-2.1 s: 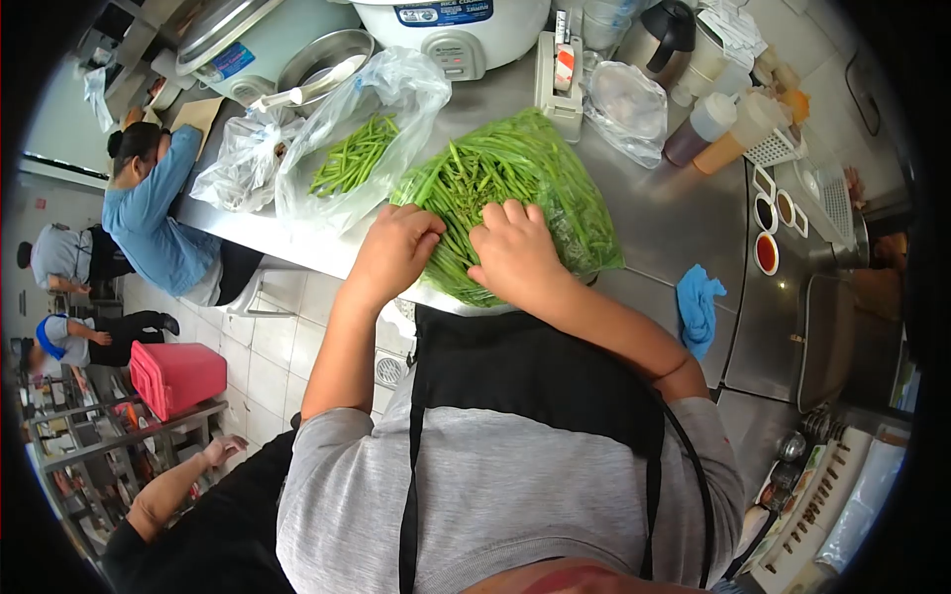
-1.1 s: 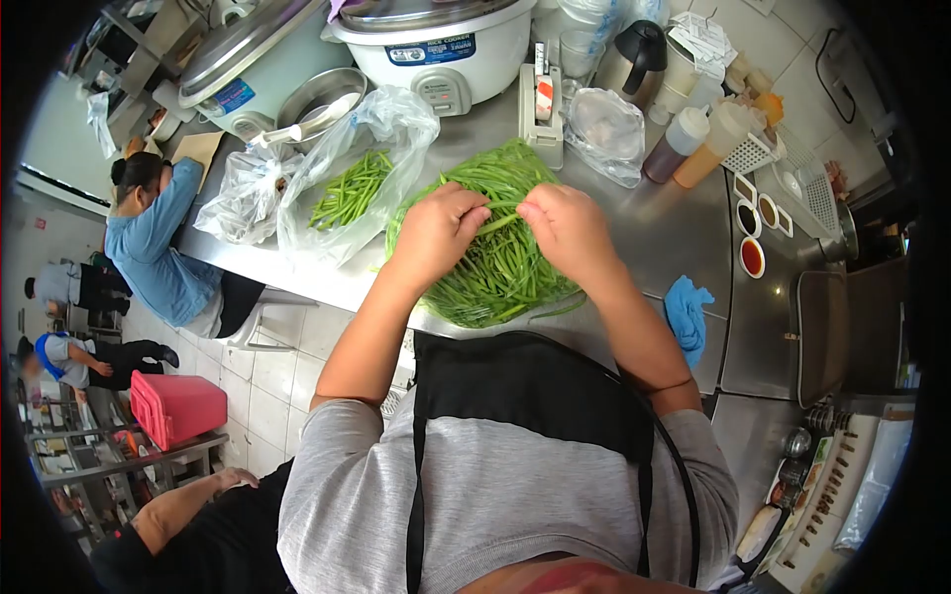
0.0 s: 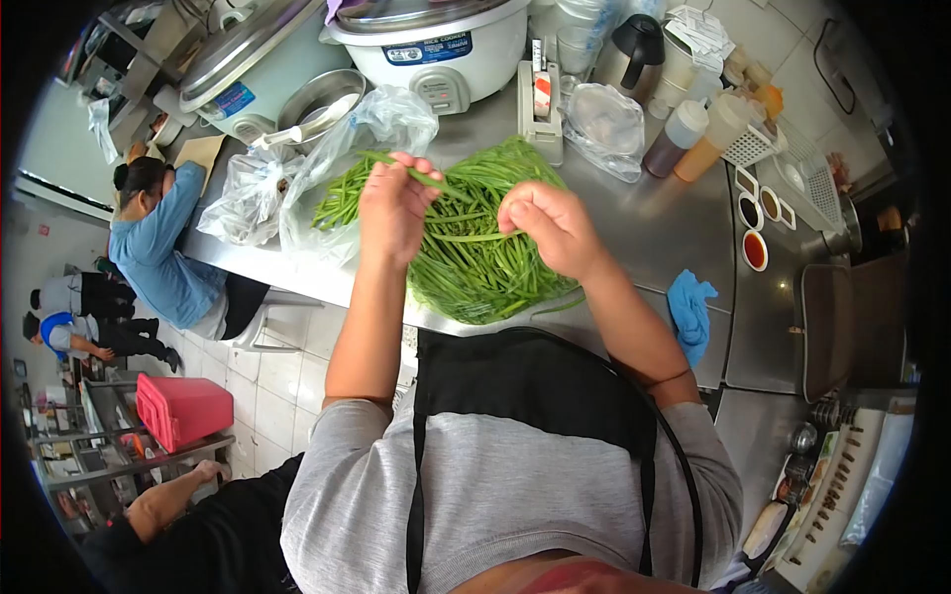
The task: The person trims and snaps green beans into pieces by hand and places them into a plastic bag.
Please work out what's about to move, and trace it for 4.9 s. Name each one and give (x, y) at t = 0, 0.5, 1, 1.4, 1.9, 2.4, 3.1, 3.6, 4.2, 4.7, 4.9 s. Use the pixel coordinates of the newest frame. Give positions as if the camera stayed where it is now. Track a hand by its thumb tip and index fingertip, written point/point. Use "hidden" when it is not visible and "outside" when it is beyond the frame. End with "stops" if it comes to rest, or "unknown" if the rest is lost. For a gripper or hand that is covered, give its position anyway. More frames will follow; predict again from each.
green bean: (412, 172) (459, 214) (432, 183) (438, 199) (472, 212) (453, 186) (449, 217) hidden hidden hidden hidden
long pale green bean: (468, 238) (468, 238) (468, 238) (468, 238) (502, 233) (500, 218) (496, 192) hidden hidden hidden hidden
curved green bean: (559, 309) (559, 309) (559, 309) (559, 309) (559, 309) (559, 309) (559, 309) (559, 309) (559, 309) (555, 242) (515, 221)
left hand: (404, 162)/(411, 160) (449, 221)/(441, 207) (459, 192)/(463, 198) (478, 198)/(478, 198) (483, 225)/(471, 222) (467, 183)/(460, 183) (476, 213)/(478, 212) (343, 185)/(318, 164) (475, 202)/(473, 181) (542, 259)/(538, 254) (499, 232)/(502, 242)
right hand: (509, 211)/(502, 218) (489, 209)/(490, 206) (506, 192)/(501, 183) (505, 190)/(513, 198) (524, 229)/(531, 226) (539, 172)/(525, 180) (509, 176)/(511, 184) (586, 246)/(596, 246) (588, 312)/(592, 306) (564, 235)/(572, 226) (515, 209)/(538, 208)

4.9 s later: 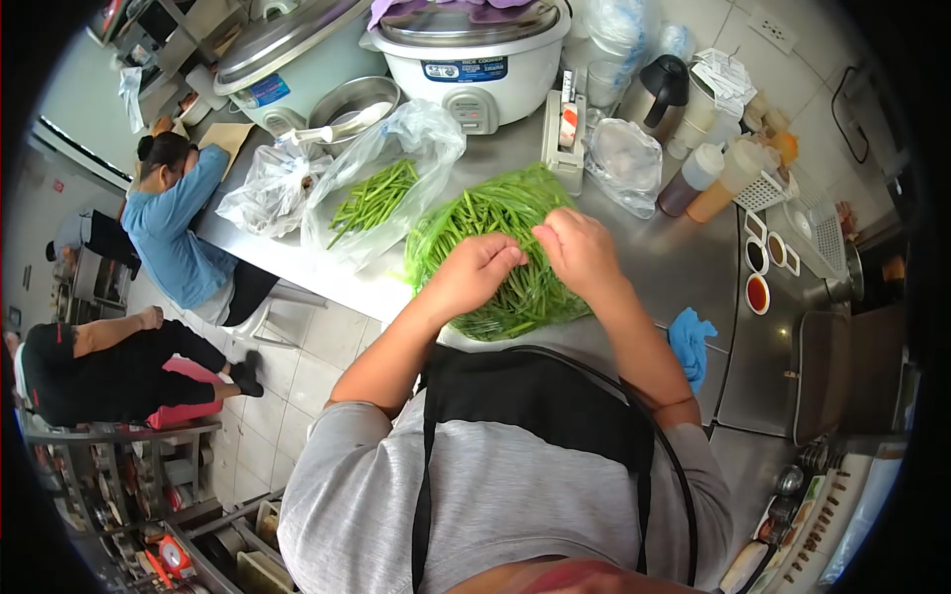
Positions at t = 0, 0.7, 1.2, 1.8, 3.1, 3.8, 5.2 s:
curved green bean: (530, 245) (475, 211) (473, 206) hidden hidden hidden hidden
small bunch of green bean pieces: hidden hidden hidden hidden (504, 228) (475, 189) (459, 209)
left hand: (517, 254)/(519, 263) (481, 215)/(491, 224) (458, 200)/(469, 202) (379, 209)/(370, 190) (490, 230)/(496, 229) (472, 191)/(474, 186) (464, 208)/(474, 195)
right hand: (535, 234)/(556, 235) (535, 186)/(531, 212) (508, 207)/(512, 212) (480, 241)/(480, 239) (511, 250)/(520, 253) (500, 242)/(502, 237) (513, 207)/(510, 203)

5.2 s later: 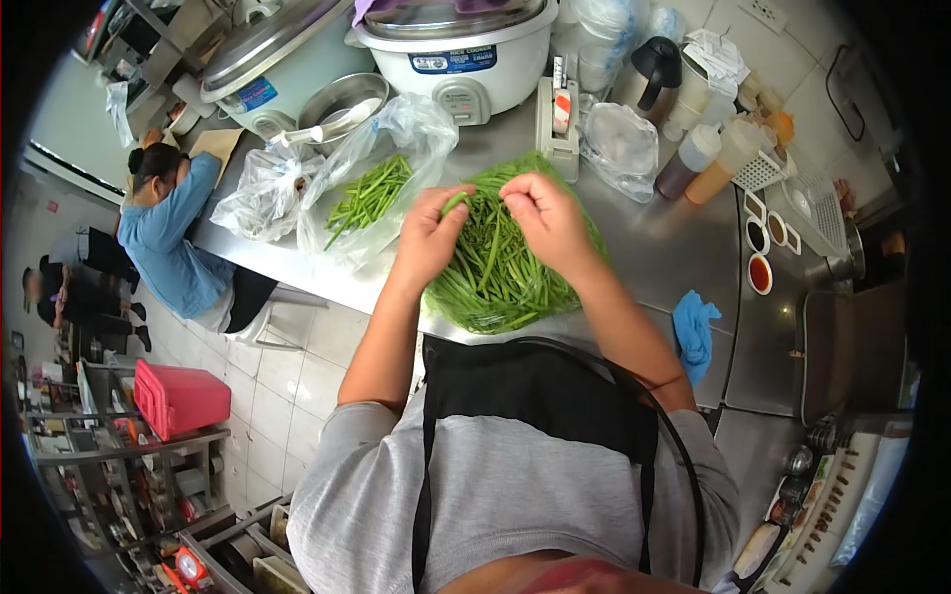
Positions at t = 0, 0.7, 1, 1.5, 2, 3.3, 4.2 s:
small bunch of green bean pieces: (455, 202) (487, 218) (487, 215) (442, 210) (430, 194) (459, 199) (454, 201)
left hand: (460, 201)/(469, 187) (497, 225)/(506, 240) (497, 220)/(505, 239) (411, 176)/(422, 190) (438, 189)/(457, 202) (480, 199)/(484, 200) (475, 199)/(485, 206)
right hand: (509, 197)/(507, 194) (515, 225)/(513, 209) (513, 223)/(520, 222) (527, 215)/(525, 215) (513, 207)/(522, 213) (507, 240)/(507, 235) (507, 237)/(504, 237)

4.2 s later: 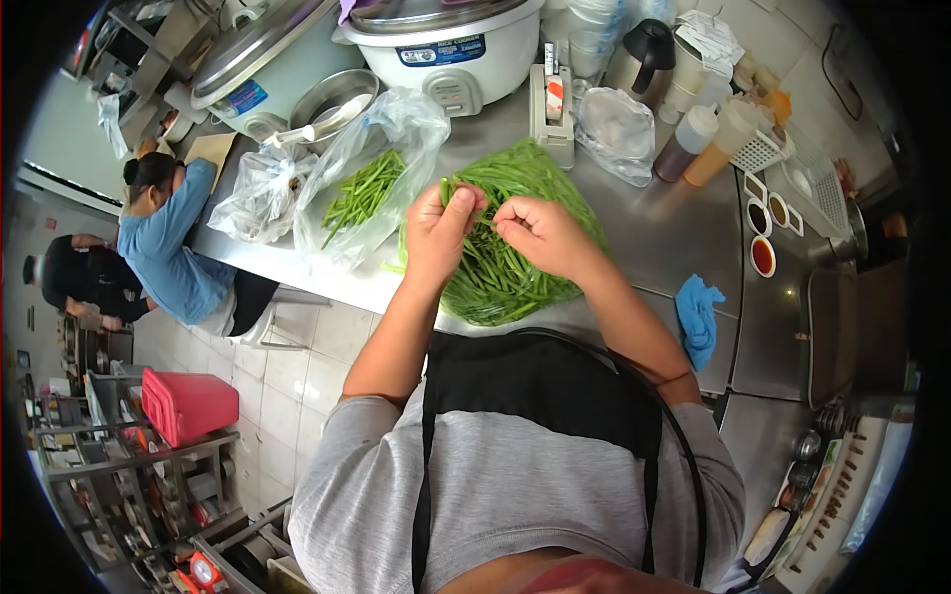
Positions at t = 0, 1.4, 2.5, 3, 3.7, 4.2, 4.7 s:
small bunch of green bean pieces: (446, 193) (454, 197) (465, 201) (472, 200) (455, 193) (430, 186) (468, 193)
left hand: (466, 189)/(477, 196) (478, 198)/(481, 194) (484, 205)/(491, 210) (493, 212)/(496, 216) (474, 197)/(487, 205) (444, 187)/(460, 194) (488, 208)/(492, 202)
right hand: (501, 227)/(499, 227) (524, 202)/(517, 208) (501, 213)/(502, 212) (520, 191)/(519, 187) (505, 223)/(503, 221) (518, 227)/(527, 224) (520, 200)/(520, 191)

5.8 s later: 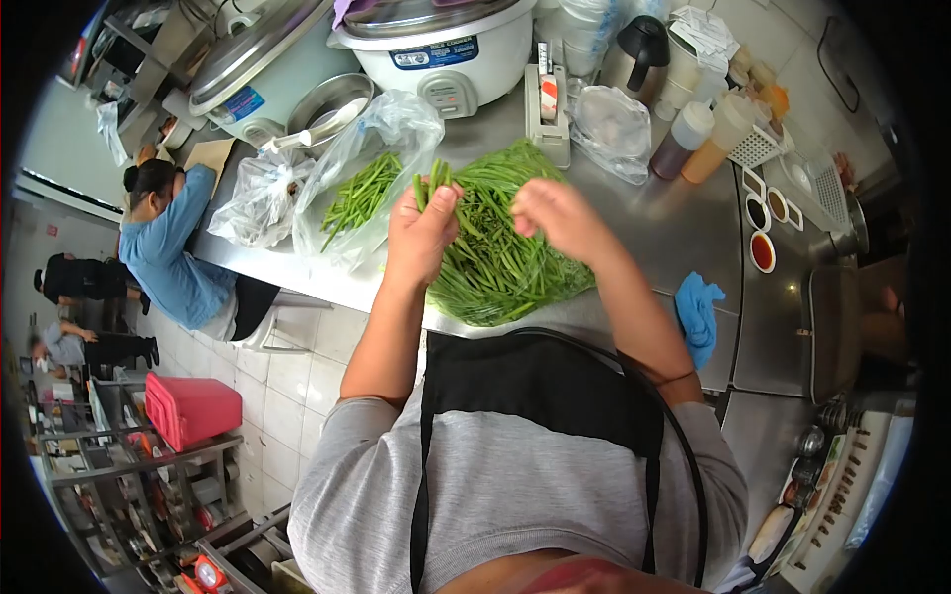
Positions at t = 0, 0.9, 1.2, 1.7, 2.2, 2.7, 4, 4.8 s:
small bunch of green bean pieces: (432, 187) (348, 156) hidden hidden hidden hidden hidden hidden
green bean: hidden hidden hidden (503, 198) (492, 193) (464, 193) (302, 184) hidden
left hand: (447, 186)/(454, 192) (364, 150)/(362, 146) (389, 188)/(364, 169) (520, 224)/(521, 211) (475, 206)/(472, 197) (474, 198)/(474, 198) (333, 183)/(313, 169) (488, 208)/(492, 195)
right hand: (517, 197)/(512, 210) (520, 213)/(526, 216) (529, 229)/(525, 225) (509, 206)/(507, 196) (523, 204)/(534, 203) (491, 235)/(492, 229) (505, 229)/(506, 224) (523, 231)/(531, 224)

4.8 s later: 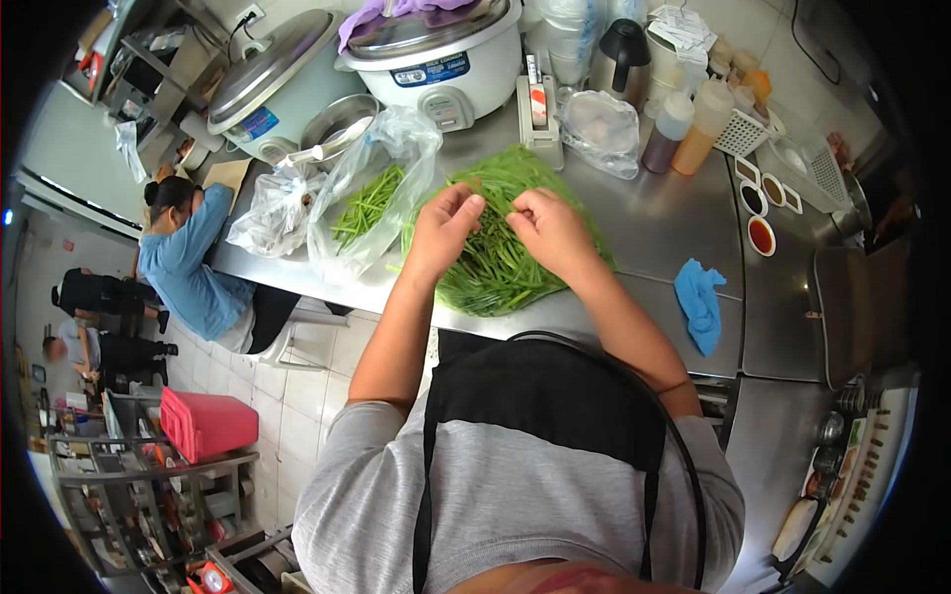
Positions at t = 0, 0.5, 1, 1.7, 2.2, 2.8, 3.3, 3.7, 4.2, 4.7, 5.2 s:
few green bean pieces: hidden (513, 198) (473, 181) (429, 152) (435, 156) (447, 180) (418, 184) (435, 178) (453, 170) (469, 190) (486, 204)
left hand: (478, 197)/(482, 188) (516, 202)/(526, 197) (473, 187)/(471, 176) (433, 148)/(442, 147) (446, 162)/(455, 159) (450, 174)/(458, 170) (418, 171)/(424, 171) (436, 167)/(443, 168) (464, 169)/(471, 169) (481, 197)/(485, 197) (484, 213)/(483, 213)
right hand: (511, 218)/(519, 212) (526, 185)/(523, 177) (505, 207)/(504, 206) (502, 201)/(497, 202) (510, 188)/(510, 198) (497, 187)/(504, 183) (508, 235)/(521, 235) (488, 212)/(495, 205) (494, 240)/(496, 250) (505, 193)/(500, 185) (505, 201)/(503, 198)

